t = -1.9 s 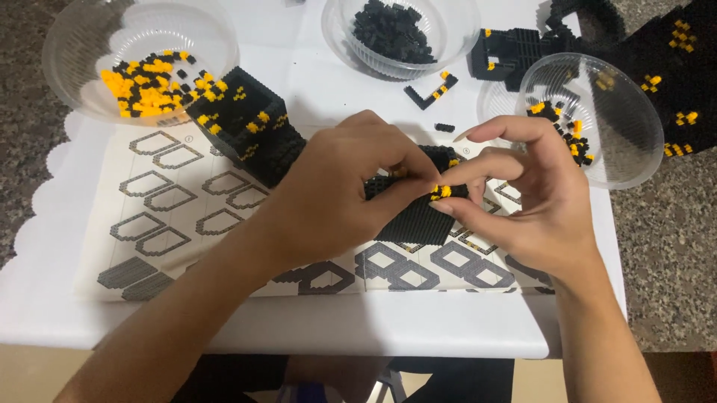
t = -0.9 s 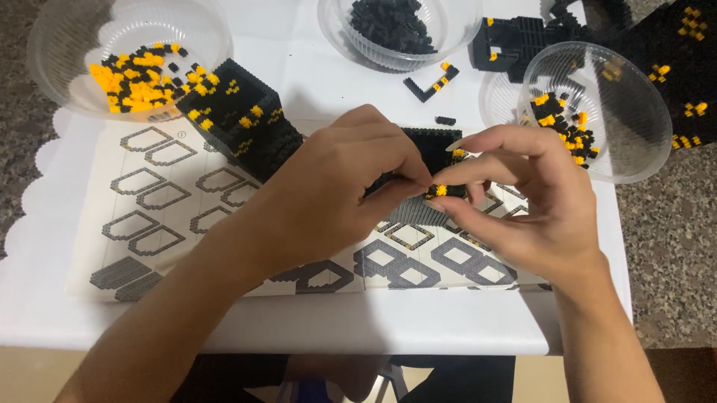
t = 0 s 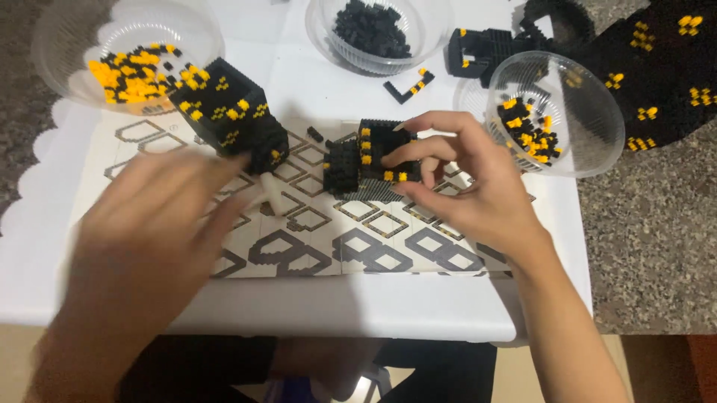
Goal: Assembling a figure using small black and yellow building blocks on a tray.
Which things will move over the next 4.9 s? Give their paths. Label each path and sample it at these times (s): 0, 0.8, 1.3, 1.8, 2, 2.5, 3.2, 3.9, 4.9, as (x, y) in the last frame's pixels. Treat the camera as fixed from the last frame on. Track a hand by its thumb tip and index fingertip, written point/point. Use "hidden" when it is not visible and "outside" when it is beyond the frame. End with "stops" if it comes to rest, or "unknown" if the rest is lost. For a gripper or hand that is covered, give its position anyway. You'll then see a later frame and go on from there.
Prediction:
black and yellow block leg: (375, 160) (374, 173) (375, 170) (377, 172) (376, 170) (378, 169) (382, 176) (381, 173) (377, 184)
small white plastic mallet: (260, 199) (358, 196) (363, 183) (350, 156) (350, 157) (359, 201) (359, 173) (291, 199) (365, 178)
left hand: (251, 190)/(241, 155) (323, 226)/(315, 227) (320, 235)/(325, 198) (306, 206)/(312, 189) (304, 208)/(313, 191) (333, 236)/(321, 239) (325, 223)/(322, 222) (257, 223)/(261, 211) (318, 195)/(323, 204)
right hand: (395, 189)/(411, 131) (399, 197)/(395, 138) (400, 195)/(394, 136) (401, 195)/(399, 129) (399, 200)/(403, 137) (395, 204)/(404, 107) (389, 225)/(399, 112) (393, 226)/(397, 112) (403, 217)/(410, 177)

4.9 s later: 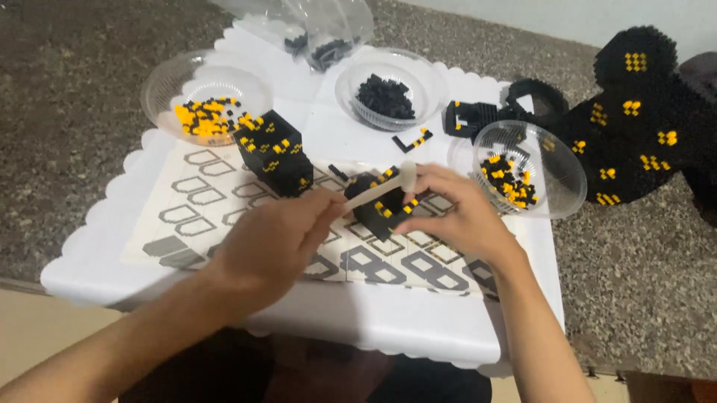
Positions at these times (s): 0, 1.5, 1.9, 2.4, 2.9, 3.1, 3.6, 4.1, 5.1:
black and yellow block leg: (379, 204) (394, 195) (395, 194) (394, 195) (386, 200) (391, 201) (399, 198) (394, 213) (381, 199)
small white plastic mallet: (370, 195) (351, 212) (358, 209) (370, 202) (377, 206) (371, 205) (360, 217) (369, 210) (319, 221)
left hand: (335, 202)/(337, 213) (323, 235)/(318, 238) (324, 238)/(332, 236) (341, 224)/(329, 238) (349, 230)/(342, 233) (343, 232)/(332, 238) (333, 243)/(322, 247) (337, 239)/(331, 235) (325, 232)/(324, 193)
right hand: (398, 231)/(404, 200) (382, 232)/(400, 147) (389, 233)/(398, 152) (388, 236)/(396, 156) (393, 238)/(392, 165) (384, 240)/(389, 159) (386, 231)/(393, 164) (398, 240)/(386, 169) (375, 234)/(388, 147)

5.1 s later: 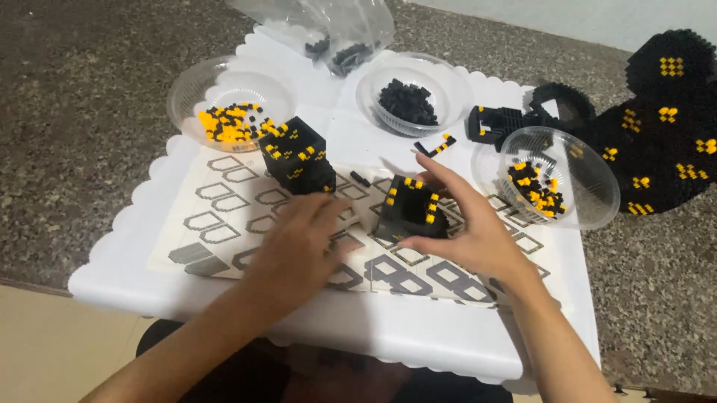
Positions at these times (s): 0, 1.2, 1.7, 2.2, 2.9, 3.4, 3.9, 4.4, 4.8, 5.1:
black and yellow block leg: (410, 210) (429, 184) (494, 166) (487, 162) (476, 185) (472, 181) (445, 200) (424, 223) (422, 215) (428, 214)
black and yellow block leg: (297, 157) (355, 155) (464, 174) (459, 182) (412, 172) (410, 169) (312, 180) (304, 166) stops
small white plastic mallet: (347, 233) hidden (319, 235) (319, 235) (319, 235) (319, 235) (319, 235) (319, 235) hidden hidden
left hand: (352, 243)/(350, 203) (370, 175)/(351, 110) (466, 206)/(479, 110) (485, 212)/(469, 140) (421, 211)/(444, 138) (414, 210)/(436, 148) (314, 192)/(330, 150) (330, 196)/(365, 136) (411, 236)/(426, 226) (421, 245)/(411, 228)
right hand: (404, 247)/(418, 158) (427, 207)/(458, 126) (464, 191)/(485, 122) (459, 194)/(473, 127) (431, 213)/(546, 130) (431, 209)/(537, 131) (412, 208)/(479, 139) (439, 259)/(435, 180) (418, 247)/(436, 195) (409, 248)/(420, 187)

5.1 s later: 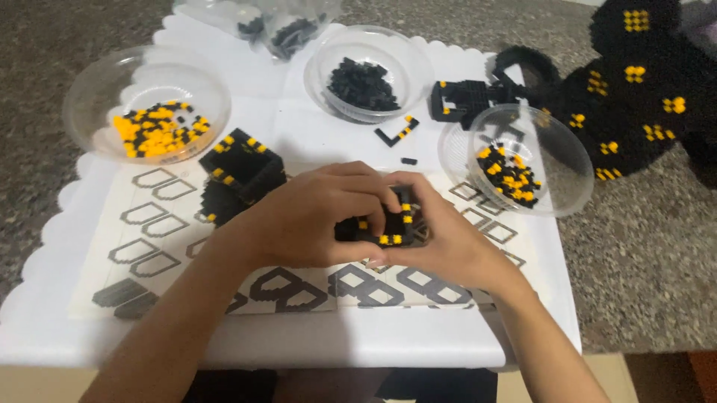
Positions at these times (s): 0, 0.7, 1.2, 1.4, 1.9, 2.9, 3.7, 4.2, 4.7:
black and yellow block leg: (389, 218) (386, 219) (372, 220) (373, 226) (383, 214) (389, 216) (394, 206) stops
tiny building brick: hidden hidden (468, 160) (405, 194) hidden hidden hidden hidden hidden
left hand: (384, 257)/(371, 239) (388, 250)/(368, 236) (392, 207)/(395, 175) (398, 220)/(403, 193) (384, 227)/(399, 224) (372, 237)/(377, 250) (380, 223)/(393, 221) (375, 227)/(394, 224) (373, 235)/(390, 226)
right hand: (372, 258)/(379, 185) (535, 166)/(506, 150) (477, 167)/(476, 152) (405, 208)/(400, 166) (408, 261)/(404, 193) (400, 252)/(399, 193) (407, 251)/(414, 191) (403, 252)/(403, 197) (403, 251)/(403, 196)

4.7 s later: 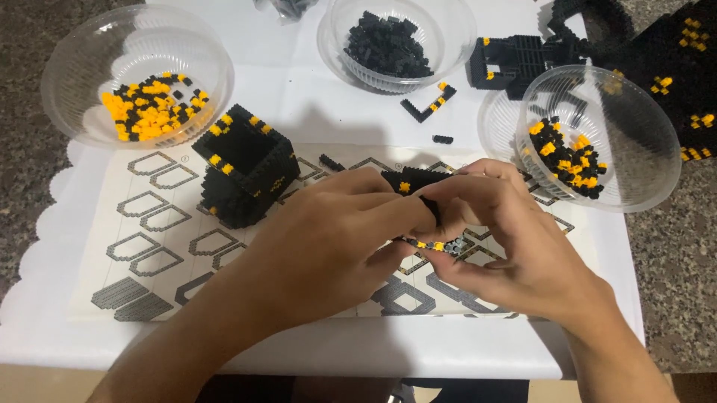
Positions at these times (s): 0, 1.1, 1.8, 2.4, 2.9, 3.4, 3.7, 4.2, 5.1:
black and yellow block leg: (426, 209) (439, 226) (420, 213) (434, 206) (438, 198) (440, 199) (433, 201) (431, 197) (426, 199)
left hand: (399, 240)/(421, 232) (404, 220)/(429, 226) (417, 226)/(423, 219) (414, 216)/(397, 237) (416, 221)/(402, 232) (419, 220)/(404, 229) (419, 222)/(410, 231) (420, 216)/(409, 221) (411, 214)/(407, 226)
right hand: (435, 257)/(437, 189) (434, 234)/(442, 172) (425, 229)/(429, 163) (427, 230)/(428, 163) (425, 230)/(436, 168) (430, 229)/(427, 165) (431, 230)/(424, 167) (424, 229)/(424, 169) (420, 230)/(420, 167)

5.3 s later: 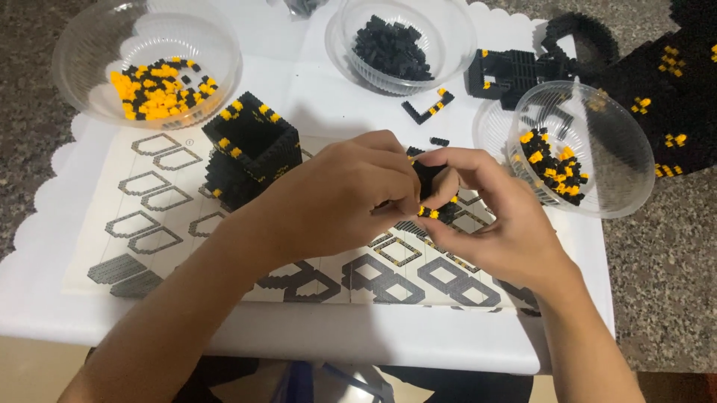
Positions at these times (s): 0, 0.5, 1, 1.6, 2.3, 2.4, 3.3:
left hand: (414, 204)/(403, 218) (413, 204)/(402, 218) (413, 208)/(408, 220) (395, 202)/(423, 203) (416, 206)/(417, 203) (413, 205)/(415, 209) (345, 249)/(399, 192)
right hand: (419, 221)/(424, 161) (419, 221)/(425, 161) (418, 220)/(426, 163) (422, 220)/(425, 158) (422, 220)/(438, 147) (424, 220)/(436, 150) (425, 224)/(428, 152)

